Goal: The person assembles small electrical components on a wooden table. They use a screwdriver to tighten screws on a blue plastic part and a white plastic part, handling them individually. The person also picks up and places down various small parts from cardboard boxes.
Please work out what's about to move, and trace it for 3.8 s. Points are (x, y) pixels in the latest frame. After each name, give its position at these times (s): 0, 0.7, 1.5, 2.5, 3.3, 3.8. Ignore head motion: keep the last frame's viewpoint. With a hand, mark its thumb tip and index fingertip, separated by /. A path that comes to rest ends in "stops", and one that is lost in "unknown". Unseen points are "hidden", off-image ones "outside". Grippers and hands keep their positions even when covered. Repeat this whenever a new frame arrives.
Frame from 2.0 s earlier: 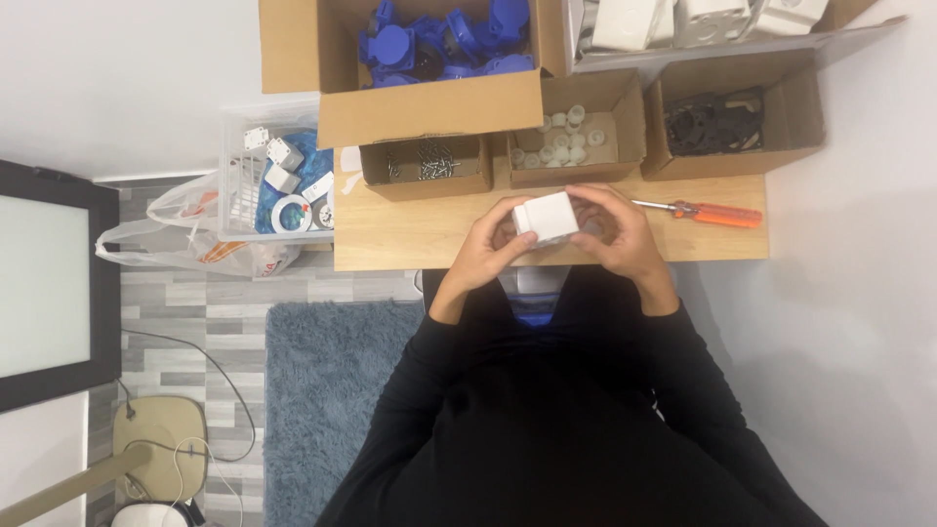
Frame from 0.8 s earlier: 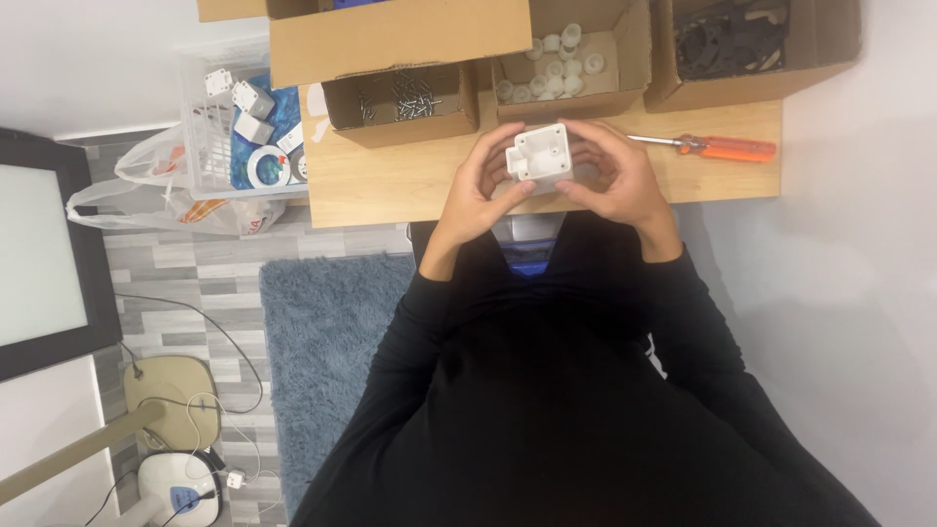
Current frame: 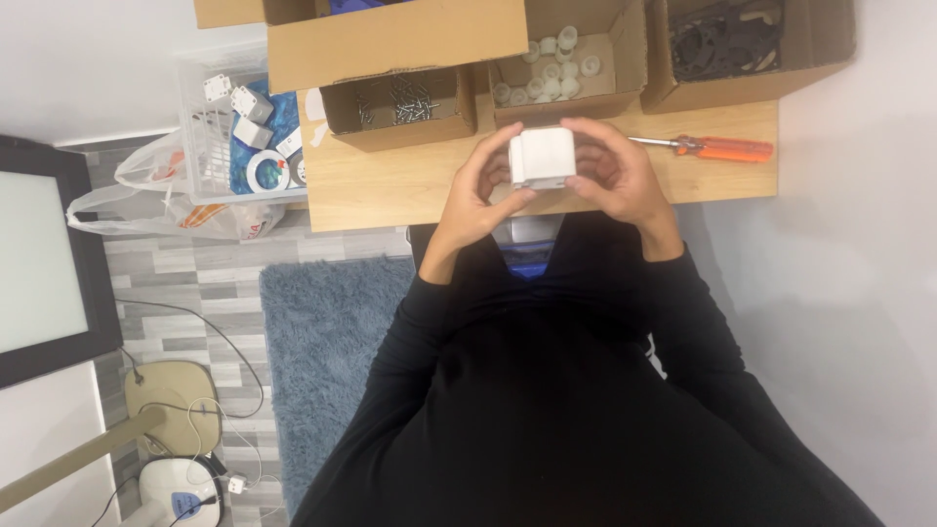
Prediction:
white plastic housing: (543, 157) (543, 159) (545, 169) (540, 162) (538, 174) (528, 183)
left hand: (539, 193)/(519, 120) (537, 193)/(516, 123) (531, 188)/(525, 137) (532, 186)/(515, 122) (549, 203)/(535, 132) (562, 213)/(532, 137)
right hand: (567, 179)/(570, 118) (558, 188)/(568, 122) (557, 184)/(555, 134) (554, 197)/(558, 134) (551, 203)/(558, 142) (543, 209)/(545, 168)

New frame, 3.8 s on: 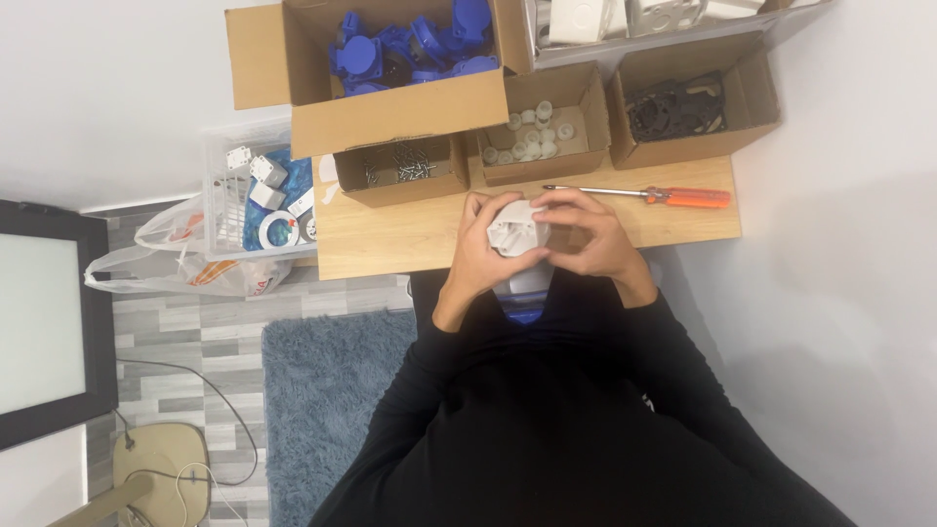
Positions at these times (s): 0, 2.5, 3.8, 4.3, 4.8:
white socket housing with blue lid: (266, 196) (266, 196) hidden hidden (232, 209)
left hand: (549, 256)/(519, 191) (555, 261)/(551, 226) (280, 180)/(255, 180) unknown
right hand: (532, 253)/(530, 216) (688, 31)/(709, 22) (439, 233)/(443, 233) (446, 232)/(449, 229) (446, 230)/(448, 230)

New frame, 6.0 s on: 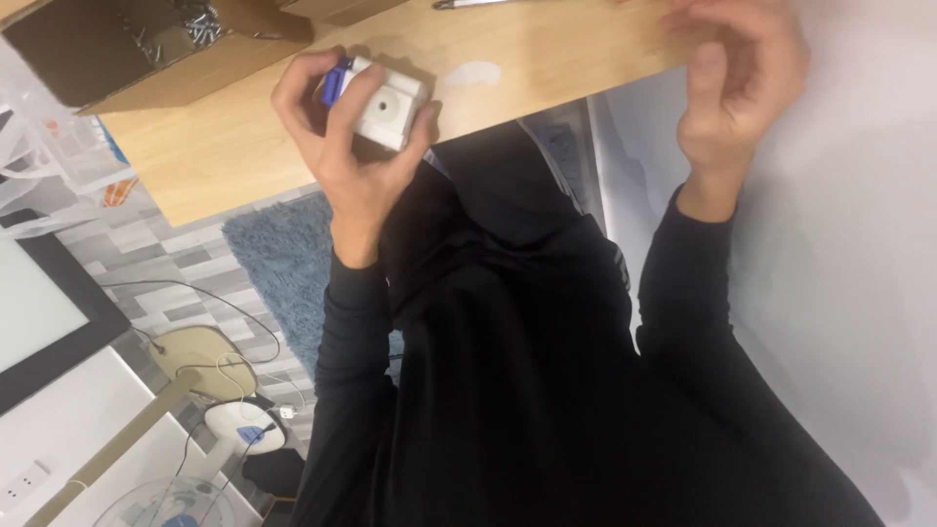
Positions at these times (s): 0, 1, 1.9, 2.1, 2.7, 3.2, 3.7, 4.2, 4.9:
white socket housing with blue lid: (375, 102) (359, 124) (349, 127) (353, 125) (354, 118) (358, 138) (357, 124) (351, 111) (310, 125)
orange-handled screwdriver: (476, 3) (476, 3) (476, 3) (476, 3) (476, 3) (476, 3) (476, 3) (476, 3) outside
small white threaded cap: (384, 107) (382, 111) (377, 111) (367, 109) (375, 100) (369, 101) (362, 102) outside hidden
left hand: (433, 105)/(382, 73) (394, 119)/(383, 96) (396, 130)/(380, 92) (404, 138)/(374, 131) (408, 122)/(387, 86) (350, 125)/(383, 126) (395, 130)/(371, 104) outside (363, 145)/(367, 120)
right hand: (711, 37)/(691, 15) (392, 151)/(380, 87) (409, 139)/(393, 56) (417, 140)/(410, 55) (408, 132)/(405, 54) (404, 129)/(402, 53) (405, 133)/(402, 53) (395, 135)/(380, 56) (625, 7)/outside

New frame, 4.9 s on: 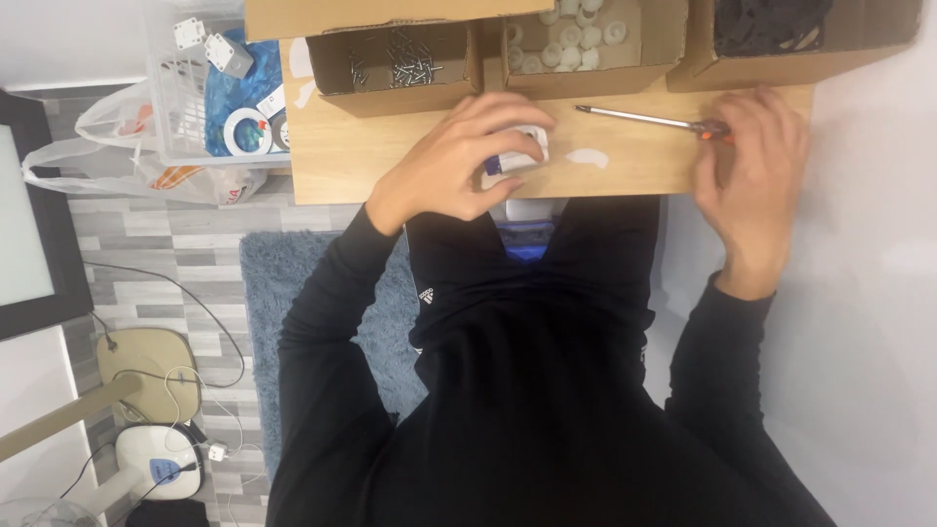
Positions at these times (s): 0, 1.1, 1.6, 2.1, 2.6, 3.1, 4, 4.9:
orange-handled screwdriver: (688, 126) (683, 199) (669, 196) (660, 198) stops
left hand: (523, 178)/(536, 162) (538, 194)/(528, 146) (550, 185)/(539, 137) (539, 183)/(539, 138) (535, 184)/(545, 134) (541, 178)/(553, 121) (536, 176)/(539, 129) (538, 174)/(542, 129)
right hand: (714, 145)/(715, 113) (755, 205)/(758, 198) (738, 199)/(743, 194) (711, 216)/(729, 205) (705, 205)/(714, 196) (706, 195)/(705, 194) (698, 206)/(717, 192) (723, 187)/(714, 186)

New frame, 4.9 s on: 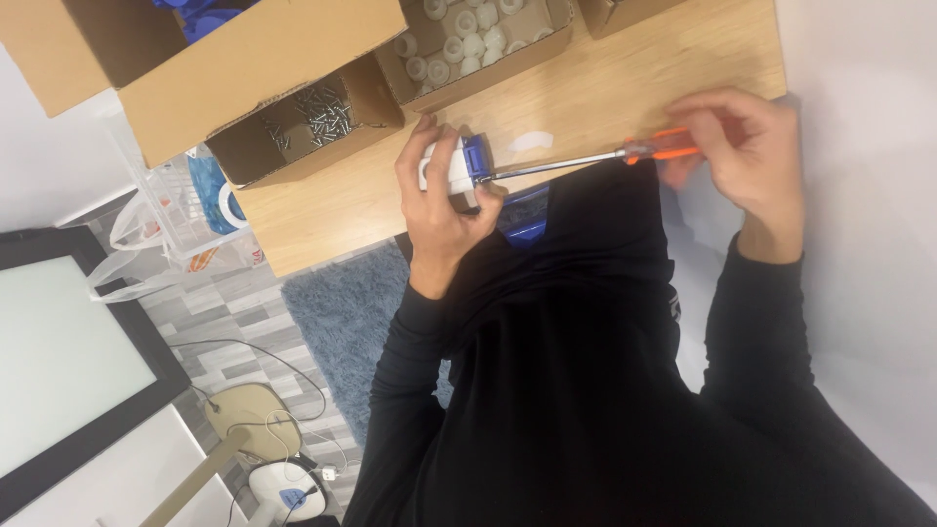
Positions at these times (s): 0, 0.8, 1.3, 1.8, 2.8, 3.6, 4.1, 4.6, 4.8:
white socket housing with blue lid: (455, 164) (456, 164) (456, 163) (456, 163) (454, 163) (450, 166) (450, 173) (440, 179) (441, 177)
orange-handled screwdriver: (615, 154) (618, 150) (620, 149) (621, 150) (623, 148) (631, 150) (647, 148) (662, 118) (649, 123)
left hand: (474, 178)/(455, 134) (477, 176)/(456, 134) (476, 176)/(456, 135) (477, 176)/(457, 133) (478, 177)/(459, 135) (478, 177)/(461, 135) (442, 181)/(434, 174) (375, 170)/(363, 175) (472, 190)/(440, 152)
right hand: (686, 118)/(675, 120) (675, 130)/(683, 119) (678, 114)/(678, 115) (680, 119)/(676, 123) (675, 155)/(690, 120) (680, 158)/(701, 155) (703, 157)/(728, 152) (736, 137)/(753, 121) (736, 122)/(746, 104)

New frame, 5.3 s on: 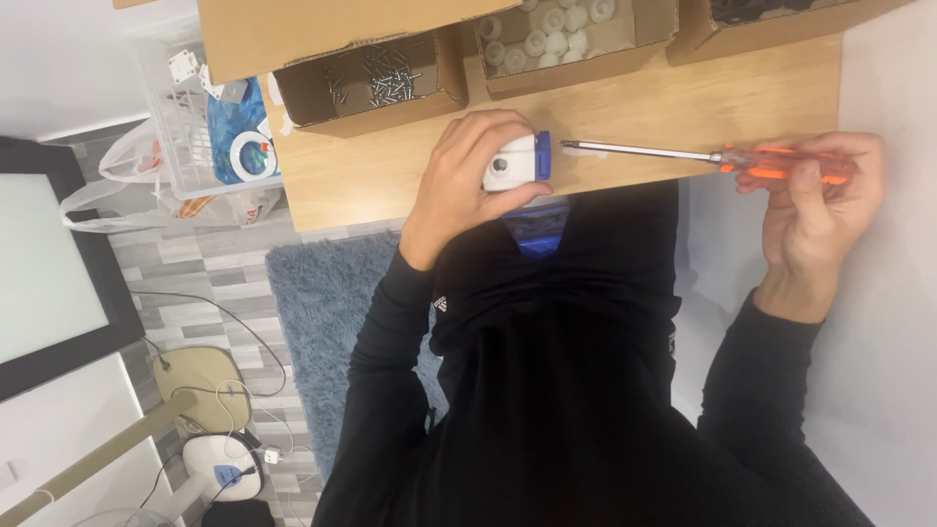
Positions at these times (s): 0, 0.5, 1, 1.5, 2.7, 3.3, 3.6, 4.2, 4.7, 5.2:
orange-handled screwdriver: (709, 157) (708, 164) (700, 171) (697, 171) (692, 164) (688, 171) stops
left hand: (552, 187)/(528, 134) (550, 181)/(546, 146) (555, 184)/(551, 147) stops
right hand: (802, 155)/(811, 151) (797, 159)/(804, 157) (782, 168)/(792, 165) (778, 158)/(783, 164) (745, 176)/(758, 156) (743, 184)/(757, 164) (755, 158)/(741, 169) (754, 165)/(738, 160) (739, 191)/(752, 163) (746, 188)/(755, 170)

